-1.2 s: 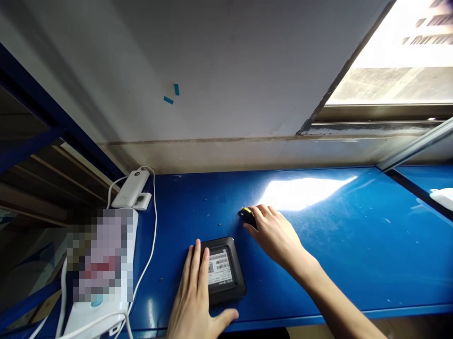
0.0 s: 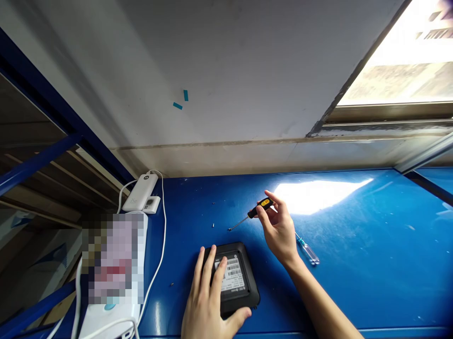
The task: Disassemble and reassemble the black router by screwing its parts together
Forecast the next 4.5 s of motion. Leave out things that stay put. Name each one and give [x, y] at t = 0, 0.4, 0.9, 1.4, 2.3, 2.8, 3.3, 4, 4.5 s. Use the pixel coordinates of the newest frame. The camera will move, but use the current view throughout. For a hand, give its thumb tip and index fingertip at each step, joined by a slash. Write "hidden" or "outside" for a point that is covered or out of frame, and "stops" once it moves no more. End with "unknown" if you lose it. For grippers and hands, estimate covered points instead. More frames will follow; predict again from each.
black and yellow screwdriver: [257, 210] [258, 210] [263, 216] [261, 218] [242, 214] [244, 214] [240, 237] [237, 240] [254, 209]
small screw: [229, 230] [229, 231] [241, 249] [238, 251] hidden hidden hidden hidden hidden
small screw: [213, 225] [213, 225] [213, 225] [213, 225] [213, 224] [212, 226] [218, 291] [217, 286] hidden
right hand: [258, 206]/[264, 193] [260, 206]/[266, 193] [267, 207]/[267, 194] [263, 211]/[264, 194] [248, 216]/[251, 205] [251, 214]/[253, 204] [243, 231]/[238, 215] [239, 235]/[234, 219] [259, 213]/[263, 202]

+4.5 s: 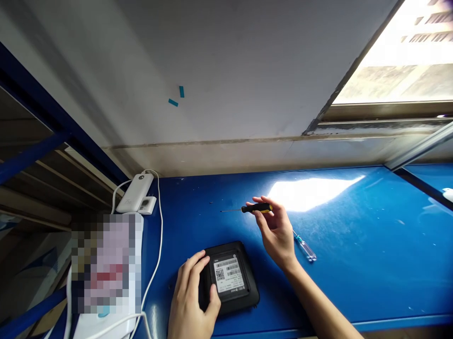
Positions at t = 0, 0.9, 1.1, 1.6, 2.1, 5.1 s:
black and yellow screwdriver: [252, 208] [248, 209] [265, 234] [292, 270] [293, 271] [312, 297]
left hand: [205, 281]/[209, 258] [206, 282]/[208, 262] [208, 284]/[207, 264] [234, 305]/[241, 295] [242, 305]/[248, 291] [210, 270]/[210, 260]
right hand: [258, 212]/[261, 200] [253, 210]/[256, 201] [276, 229]/[272, 218] [305, 261]/[294, 246] [304, 265]/[295, 248] [316, 252]/[296, 233]

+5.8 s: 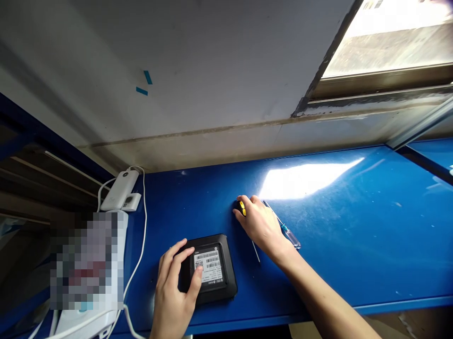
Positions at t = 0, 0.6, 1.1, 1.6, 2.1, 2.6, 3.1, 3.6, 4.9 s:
black router with white label: [208, 269] [208, 267] [210, 265] [211, 265] [211, 263] [210, 262] [210, 263] [209, 263] [201, 253]
black and yellow screwdriver: [243, 211] [244, 211] [248, 203] [240, 212] [243, 216] [244, 216] [246, 218] [245, 216] [235, 228]
left hand: [195, 263]/[193, 251] [214, 289]/[201, 243] [219, 286]/[202, 244] [220, 284]/[202, 242] [219, 281]/[202, 241] [218, 281]/[202, 241] [217, 281]/[202, 240] [215, 281]/[203, 241] [206, 267]/[177, 233]
right hand: [237, 210]/[239, 201] [236, 208]/[241, 200] [250, 192]/[251, 185] [242, 204]/[249, 191] [250, 204]/[250, 195] [246, 205]/[248, 189] [248, 205]/[248, 188] [251, 203]/[248, 186] [233, 218]/[235, 200]

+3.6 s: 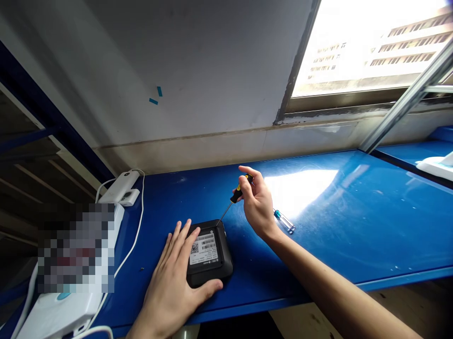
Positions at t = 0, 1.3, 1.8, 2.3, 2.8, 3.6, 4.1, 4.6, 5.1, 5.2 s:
black router with white label: [205, 251] [197, 242] [199, 242] [202, 239] [206, 242] stops
black and yellow screwdriver: [239, 193] [229, 200] [230, 202] [234, 201] [235, 202] [235, 201] [231, 197] [219, 206] stops
left hand: [211, 271]/[199, 229] [201, 258]/[173, 221] [200, 257]/[177, 223] [205, 254]/[174, 228] [205, 259]/[179, 230] [207, 259]/[183, 228] stops
right hand: [242, 176]/[240, 168] [226, 187]/[228, 177] [228, 187]/[228, 180] [230, 184]/[230, 178] [228, 185]/[228, 180] [232, 184]/[227, 177] [231, 183]/[234, 177] [218, 196]/[226, 188] [225, 192]/[220, 186] [221, 195]/[218, 187]

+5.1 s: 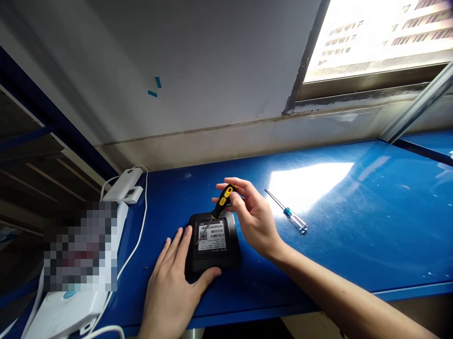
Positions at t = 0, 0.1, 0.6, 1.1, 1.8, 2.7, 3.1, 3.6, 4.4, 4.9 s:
black and yellow screwdriver: [221, 204] [223, 205] [223, 208] [222, 205] [224, 207] [253, 183] stops
left hand: [211, 262]/[188, 229] [211, 262]/[188, 229] [210, 262]/[188, 229] [210, 262]/[188, 229] [210, 262]/[188, 229] [213, 260]/[188, 227] [213, 259]/[195, 227] [212, 261]/[198, 229] stops
right hand: [230, 190]/[225, 184] [226, 193]/[223, 185] [225, 194]/[220, 184] [230, 192]/[220, 180] [225, 195]/[220, 182] [252, 169]/[255, 157] [249, 171]/[253, 157] [249, 172]/[253, 160] [251, 171]/[254, 159] [254, 170]/[256, 161]

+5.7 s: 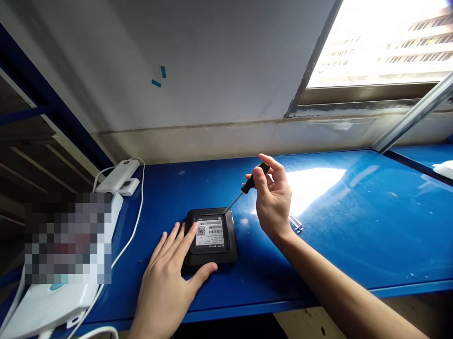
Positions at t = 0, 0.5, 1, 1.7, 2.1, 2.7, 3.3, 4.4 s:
black and yellow screwdriver: [252, 181] [246, 190] [242, 196] [241, 198] [241, 199] [241, 196] [242, 196] [226, 197]
right hand: [258, 168]/[258, 157] [248, 173]/[252, 161] [238, 180]/[243, 170] [236, 181]/[239, 171] [240, 178]/[240, 172] [242, 176]/[240, 172] [249, 175]/[240, 173] [230, 184]/[236, 179]

